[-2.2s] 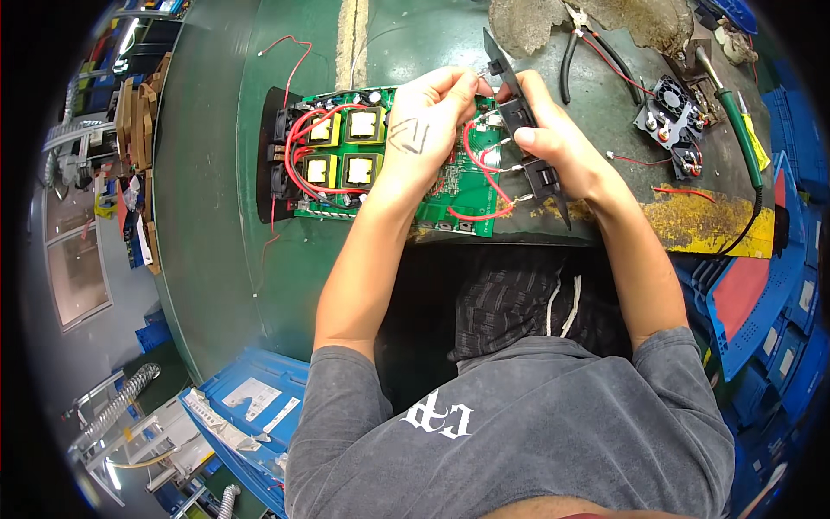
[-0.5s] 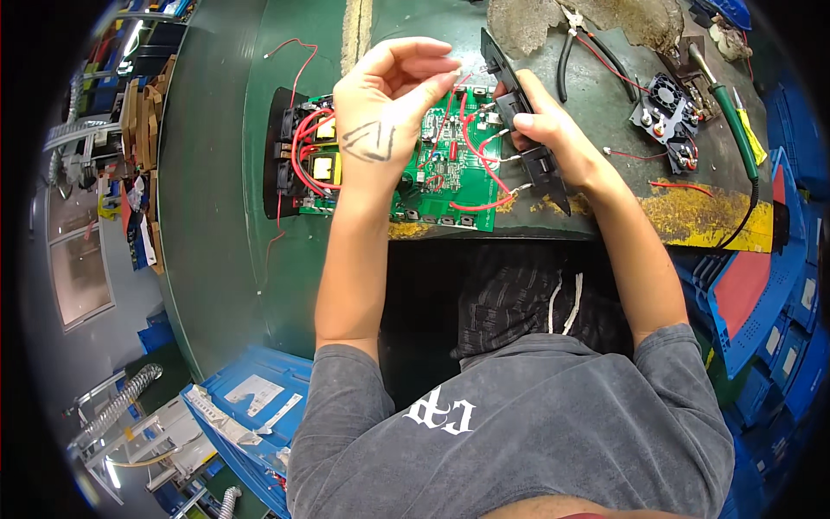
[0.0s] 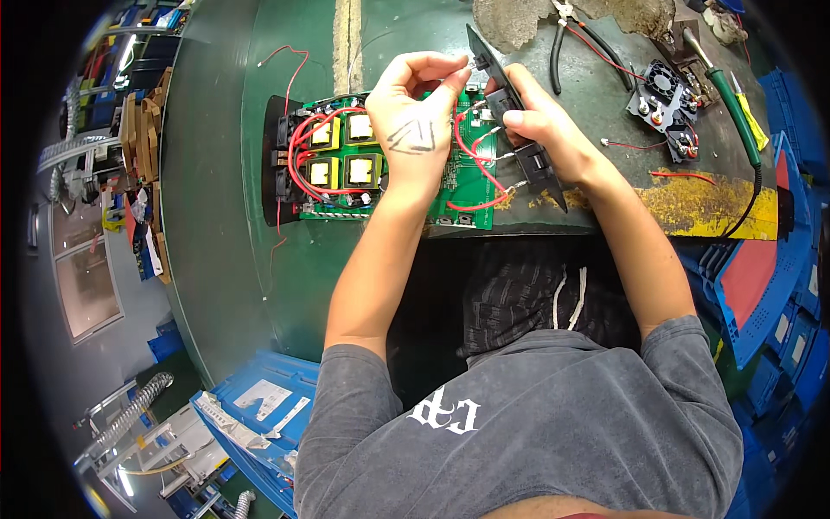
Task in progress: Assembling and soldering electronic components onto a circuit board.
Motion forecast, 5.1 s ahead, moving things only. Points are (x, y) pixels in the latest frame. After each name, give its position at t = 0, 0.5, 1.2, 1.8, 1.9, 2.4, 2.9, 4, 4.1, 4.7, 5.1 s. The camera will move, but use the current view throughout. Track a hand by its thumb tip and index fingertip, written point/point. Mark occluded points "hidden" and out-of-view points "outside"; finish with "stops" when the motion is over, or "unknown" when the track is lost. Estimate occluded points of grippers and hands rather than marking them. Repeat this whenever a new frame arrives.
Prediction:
green circuit board with yellow transformers: (383, 161) (383, 161) (383, 161) (383, 161) (383, 161) (383, 161) (383, 161) (383, 161) (383, 161) (377, 151) (368, 142)
left hand: (469, 72)/(456, 63) (463, 71)/(451, 66) (466, 76)/(445, 75) (466, 73)/(450, 79) (466, 72)/(449, 81) (466, 67)/(452, 85) (457, 79)/(460, 85) (301, 238)/(287, 232) (286, 241)/(268, 239) (281, 121)/(278, 142) (262, 140)/(265, 164)
right hand: (503, 118)/(485, 84) (504, 117)/(486, 86) (503, 122)/(488, 90) (506, 130)/(493, 89) (506, 131)/(493, 90) (505, 128)/(485, 89) (499, 139)/(489, 89) (506, 74)/(508, 75) (510, 72)/(510, 73) (537, 53)/(518, 62) (545, 53)/(519, 67)

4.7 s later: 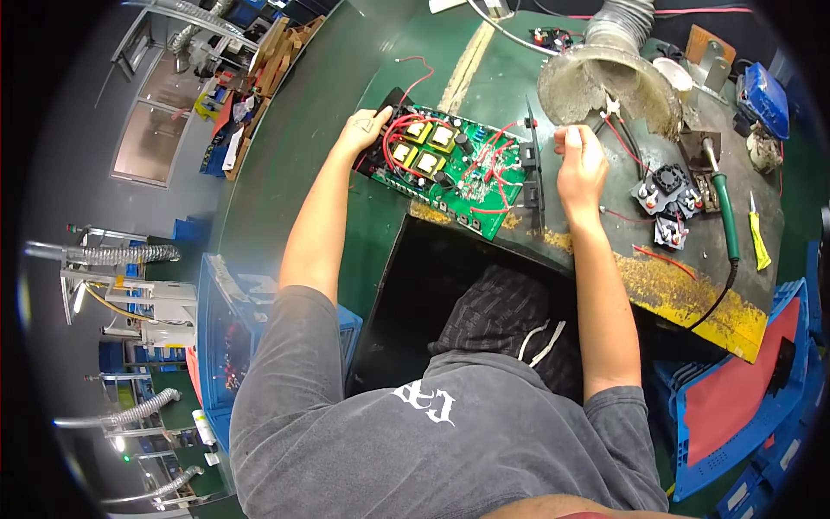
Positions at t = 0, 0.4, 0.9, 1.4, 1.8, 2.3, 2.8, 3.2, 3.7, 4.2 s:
green circuit board with yellow transformers: (447, 163) (445, 156) (309, 125) (290, 175) (301, 174) (292, 177) (309, 166) (282, 200) stops
black end panel with sockets: (533, 166) (538, 168) (355, 69) (305, 112) (306, 118) (307, 126) (308, 134) (297, 146) stops
left hand: (394, 109)/(384, 122) (374, 114)/(366, 133) (263, 159)/(264, 169) (263, 202)/(266, 208) (269, 225)/(264, 231) (274, 208)/(287, 216) (302, 142)/(306, 145) (334, 124)/(334, 119) (414, 219)/(405, 221) (415, 288)/(407, 297)
right hand: (573, 130)/(562, 135) (579, 132)/(562, 139) (579, 137)/(561, 144) (569, 152)/(558, 156) (524, 191)/(523, 193) (525, 259)/(517, 259) (546, 295)/(545, 289) (600, 303)/(592, 301) (564, 237)/(562, 244) (556, 240)/(561, 246)

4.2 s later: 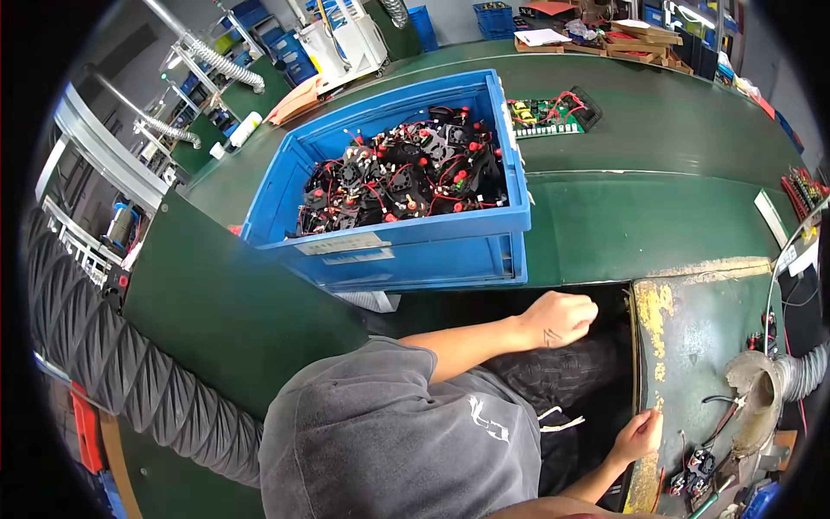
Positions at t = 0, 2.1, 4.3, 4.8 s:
right hand: (652, 411)/(646, 415) (588, 312)/(591, 315) (587, 327)/(594, 330) (633, 492)/(634, 486)

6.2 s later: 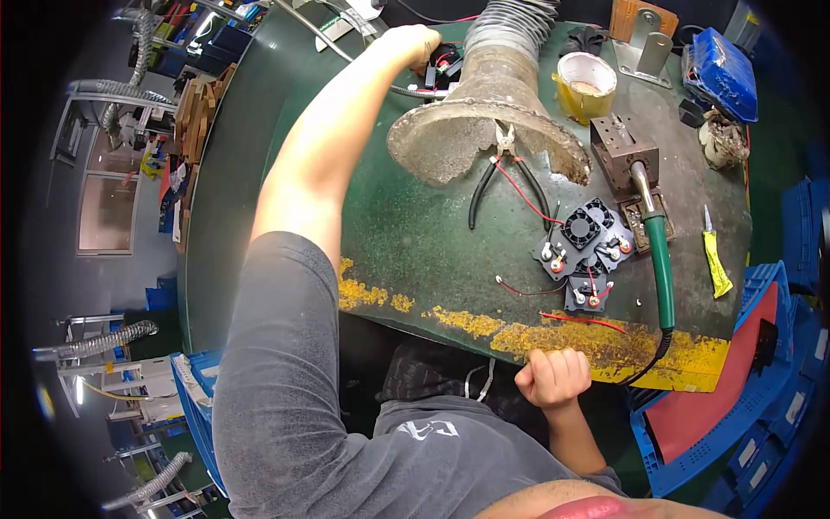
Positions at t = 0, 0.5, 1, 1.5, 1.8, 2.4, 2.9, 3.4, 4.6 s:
black fan panel with terminals: (442, 61) (403, 3) (333, 190) (394, 280) (434, 275) (435, 278) (451, 281) (476, 286) (471, 220)
green-handled soldering iron: (656, 236) (656, 236) (656, 236) (656, 236) (656, 236) (656, 236) (659, 238) (666, 238) (629, 295)
left hand: (417, 64)/(430, 45) (388, 40)/(382, 10) (284, 209)/(345, 186) (354, 292)/(404, 268) (439, 304)/(423, 272) (440, 316)/(397, 267) (451, 308)/(437, 290) (465, 297)/(457, 292) (312, 204)/(322, 193)
right hand: (530, 360)/(537, 354) (532, 352)/(537, 348) (542, 348)/(541, 346) (546, 351)/(539, 334) (504, 345)/(495, 327) (682, 376)/(691, 356) (656, 309)/(697, 253) (683, 280)/(694, 240) (700, 346)/(668, 308)

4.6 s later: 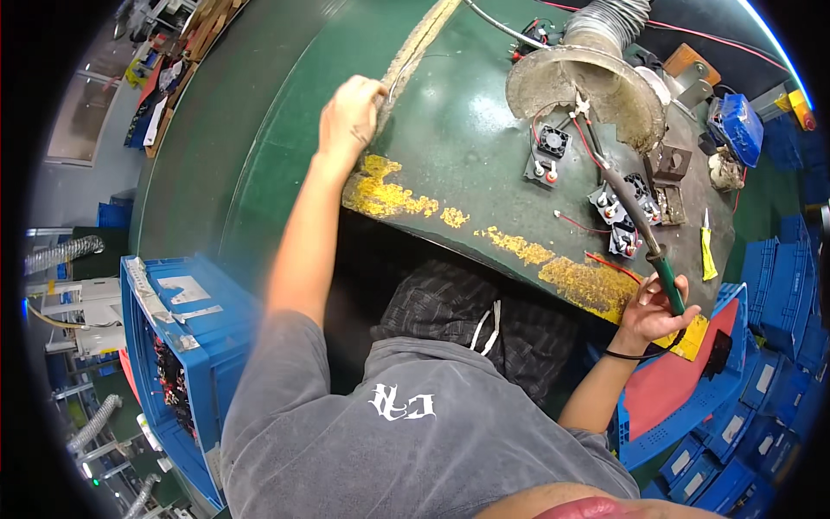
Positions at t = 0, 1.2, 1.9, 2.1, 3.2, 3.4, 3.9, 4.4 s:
green-handled soldering iron: (654, 254) (644, 280) (626, 262) stops
silver solder wire: (402, 70) (407, 70) (457, 121) (464, 127) (533, 160) (530, 158) (534, 162) (536, 164)
left hand: (370, 99)/(387, 92) (466, 109)/(460, 103) (504, 156)/(518, 146) (506, 159)/(523, 153) (514, 165)/(530, 157) (515, 160)/(529, 157) (511, 166)/(531, 160) (513, 168)/(531, 161)
right hand: (698, 309)/(677, 274) (677, 347)/(667, 300) (665, 307)/(648, 272) (666, 309)/(650, 274) (659, 304)/(646, 271) stops

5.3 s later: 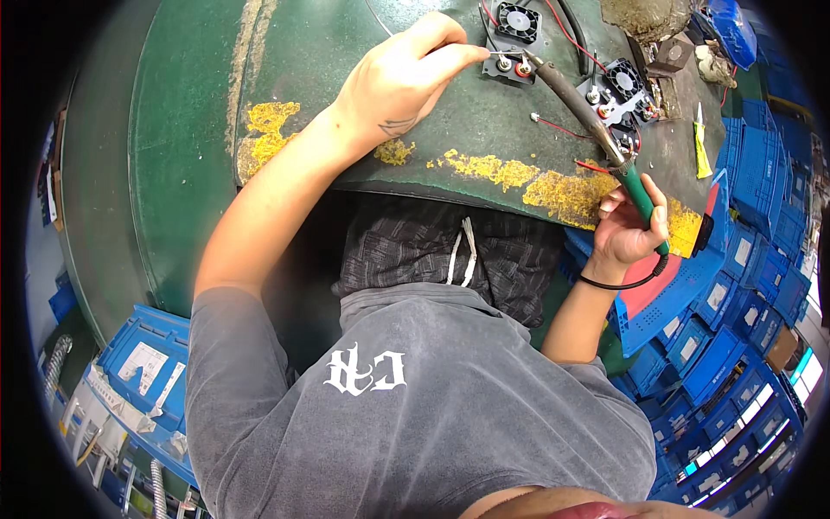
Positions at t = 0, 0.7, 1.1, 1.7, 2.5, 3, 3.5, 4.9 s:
green-handled soldering iron: (620, 162) (620, 161) (619, 161) (631, 165) (640, 153) (650, 142) (653, 142) (645, 138)
silver solder wire: (497, 53) (494, 52) (490, 51) (491, 37) (477, 45) (480, 48) stops
left hand: (461, 63)/(484, 49) (466, 64)/(490, 50) (457, 51)/(481, 50) (450, 49)/(473, 30) (444, 47)/(467, 37) (458, 40)/(465, 38) (461, 42)/(469, 38) (459, 44)/(472, 38)
right hand: (663, 214)/(642, 172) (666, 212)/(643, 171) (664, 212)/(642, 174) (671, 216)/(650, 175) (691, 203)/(665, 161) (708, 194)/(677, 149) (708, 193)/(678, 147) (696, 184)/(667, 143)

